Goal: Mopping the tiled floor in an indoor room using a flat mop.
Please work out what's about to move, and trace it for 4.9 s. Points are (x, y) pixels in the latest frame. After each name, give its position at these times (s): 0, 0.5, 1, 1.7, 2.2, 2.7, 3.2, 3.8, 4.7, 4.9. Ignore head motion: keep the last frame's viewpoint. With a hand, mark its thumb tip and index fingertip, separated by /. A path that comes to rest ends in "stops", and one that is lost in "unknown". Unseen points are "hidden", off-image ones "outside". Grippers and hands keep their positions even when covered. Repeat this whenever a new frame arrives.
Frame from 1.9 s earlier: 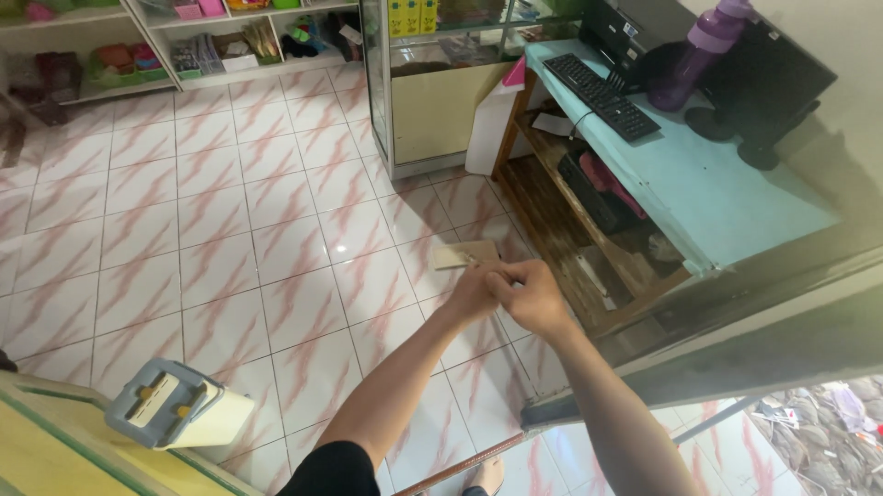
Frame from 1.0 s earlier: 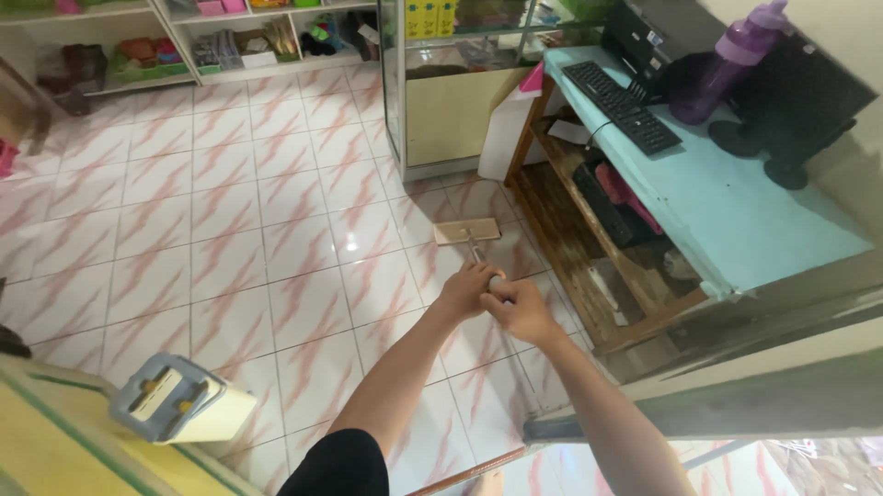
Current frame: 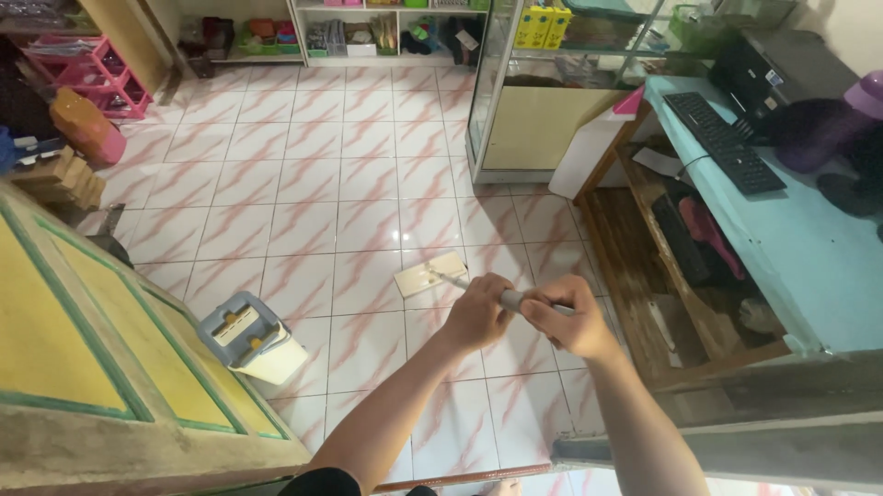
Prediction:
flat mop with gray handle: (459, 282) (438, 230) (448, 270) (377, 286) (349, 240) (410, 305) (556, 483) (460, 336) (493, 344) (542, 452)
left hand: (513, 311)/(511, 292) (469, 272)/(463, 248) (509, 296)/(503, 277) (440, 310)/(432, 293) (388, 281)/(383, 265) (460, 334)/(456, 319) outside/(634, 485) (492, 378)/(486, 372) (538, 385)/(530, 372) (606, 490)/(600, 483)
right hand: (524, 303)/(539, 328) (461, 273)/(462, 285) (528, 276)/(535, 302) (453, 310)/(461, 330) (379, 292)/(385, 303) (471, 347)/(482, 364) outside (502, 434)/(514, 444) (558, 421)/(568, 439) outside

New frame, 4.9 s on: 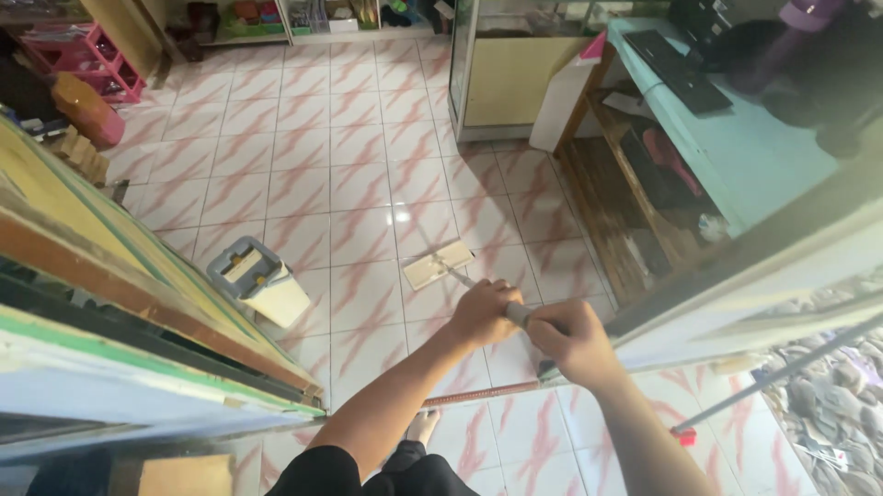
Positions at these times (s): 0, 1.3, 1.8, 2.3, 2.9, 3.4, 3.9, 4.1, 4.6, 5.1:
flat mop with gray handle: (462, 280) (466, 217) (489, 264) (550, 418) (521, 291) (508, 241) (521, 309) (526, 382) (532, 437) (565, 293)
left hand: (522, 320)/(516, 314) (486, 276)/(481, 264) (523, 323)/(524, 308) (602, 486)/(597, 472) (545, 348)/(534, 337) (514, 297)/(511, 283) (556, 376)/(537, 360) (548, 456)/(553, 440) outside (548, 353)/(560, 332)
right hand: (534, 330)/(550, 347) (464, 282)/(468, 289) (526, 328)/(539, 344) outside (520, 373)/(527, 382) (485, 302)/(487, 310) (527, 386)/(540, 405) outside outside (536, 345)/(535, 355)

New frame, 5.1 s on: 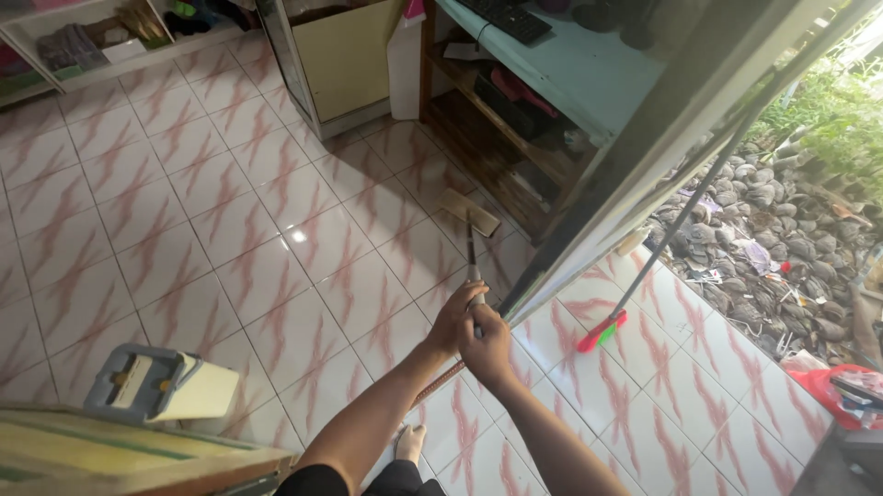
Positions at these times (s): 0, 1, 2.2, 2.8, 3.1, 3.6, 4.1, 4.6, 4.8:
flat mop with gray handle: (472, 254) (462, 294) (291, 296) (288, 316) (310, 465) outside (176, 368) (169, 329) (173, 397)
left hand: (481, 313)/(483, 289) (500, 353)/(493, 341) (350, 311)/(350, 304) (348, 340)/(345, 335) (410, 472)/(395, 458) outside (278, 380)/(269, 374) (247, 347)/(246, 345) (269, 405)/(263, 400)
right hand: (467, 315)/(470, 323) (481, 363)/(501, 378) (342, 352)/(340, 353) (326, 387)/(349, 385) outside outside (244, 426)/(274, 422) (219, 392)/(242, 397) (238, 462)/(268, 464)

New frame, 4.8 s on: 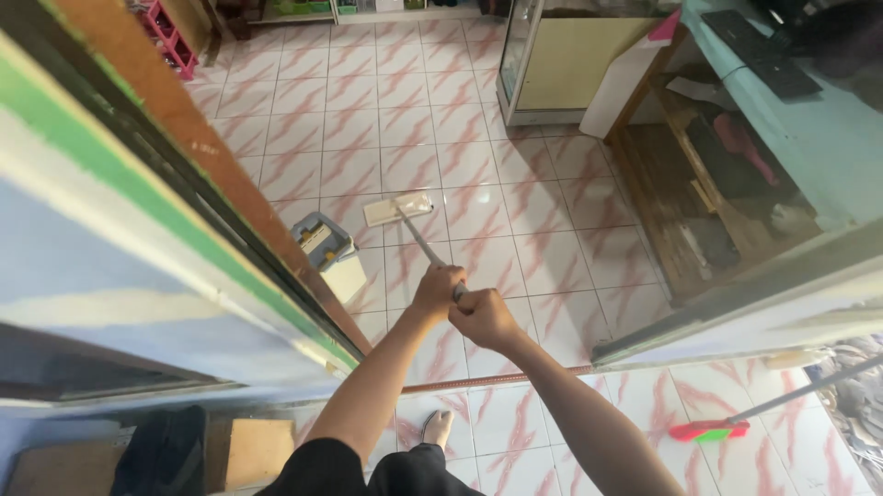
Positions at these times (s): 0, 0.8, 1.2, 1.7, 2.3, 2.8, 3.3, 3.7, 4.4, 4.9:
flat mop with gray handle: (422, 244) (468, 478) (445, 359) outside (519, 397) (516, 284) (645, 447) outside (637, 350) (651, 348)
left hand: (464, 290)/(461, 285) outside (482, 399)/(479, 389) outside (571, 461)/(555, 449) (534, 330)/(533, 327) outside outside (648, 395)/(644, 399) (666, 411)/(671, 398)
right hand: (454, 308)/(473, 321) outside (471, 443)/(484, 455) outside outside (527, 362)/(536, 376) outside outside (652, 450)/(665, 463) (696, 449)/(704, 459)

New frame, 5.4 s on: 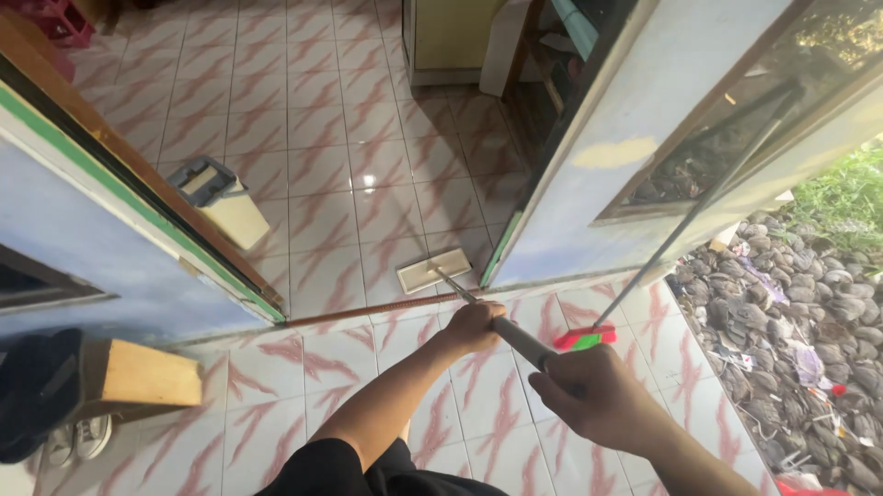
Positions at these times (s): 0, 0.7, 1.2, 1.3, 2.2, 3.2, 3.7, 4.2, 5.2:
flat mop with gray handle: (468, 298) (462, 223) (449, 189) (451, 197) (493, 354) (421, 343) (347, 227) (306, 165) (272, 385)
left hand: (503, 327)/(497, 325) (489, 277)/(482, 237) (451, 252)/(467, 217) (469, 261)/(476, 226) (547, 385)/(527, 381) (464, 377)/(464, 371) (387, 270)/(386, 250) (333, 210)/(337, 193) (339, 404)/(344, 400)
right hand: (536, 379)/(571, 401) (482, 275)/(491, 285) (455, 241)/(468, 250) (465, 257)/(478, 268) outside (517, 466)/(557, 471) (365, 300)/(387, 305) (304, 221)/(321, 225) outside

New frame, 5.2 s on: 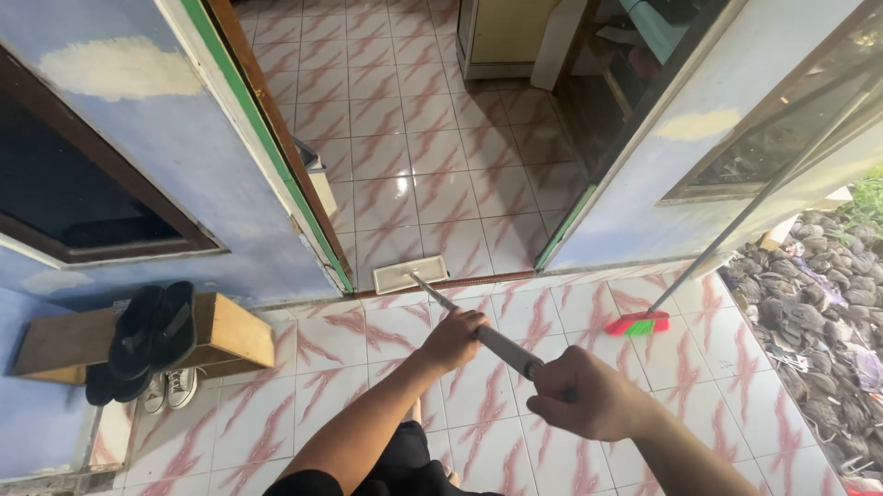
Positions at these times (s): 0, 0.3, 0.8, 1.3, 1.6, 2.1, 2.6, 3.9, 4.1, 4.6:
flat mop with gray handle: (448, 306) (425, 293) (416, 307) (404, 292) (416, 324) (411, 292) (363, 165) (412, 176) (446, 209) (452, 175)
left hand: (481, 337)/(486, 333) (455, 314)/(461, 313) (444, 332)/(451, 331) (426, 313)/(430, 306) (452, 348)/(455, 345) (449, 323)/(449, 322) (396, 208)/(396, 194) (450, 216)/(450, 209) (486, 249)/(488, 241) (478, 220)/(478, 200)
right hand: (533, 403)/(573, 406) (484, 374)/(518, 375) (473, 400)/(508, 405) (427, 375)/(452, 384) (477, 428)/(515, 435) (459, 376)/(494, 387) (387, 208)/(411, 213) (460, 210)/(482, 219) (514, 252)/(539, 256) (471, 219)/(499, 223)

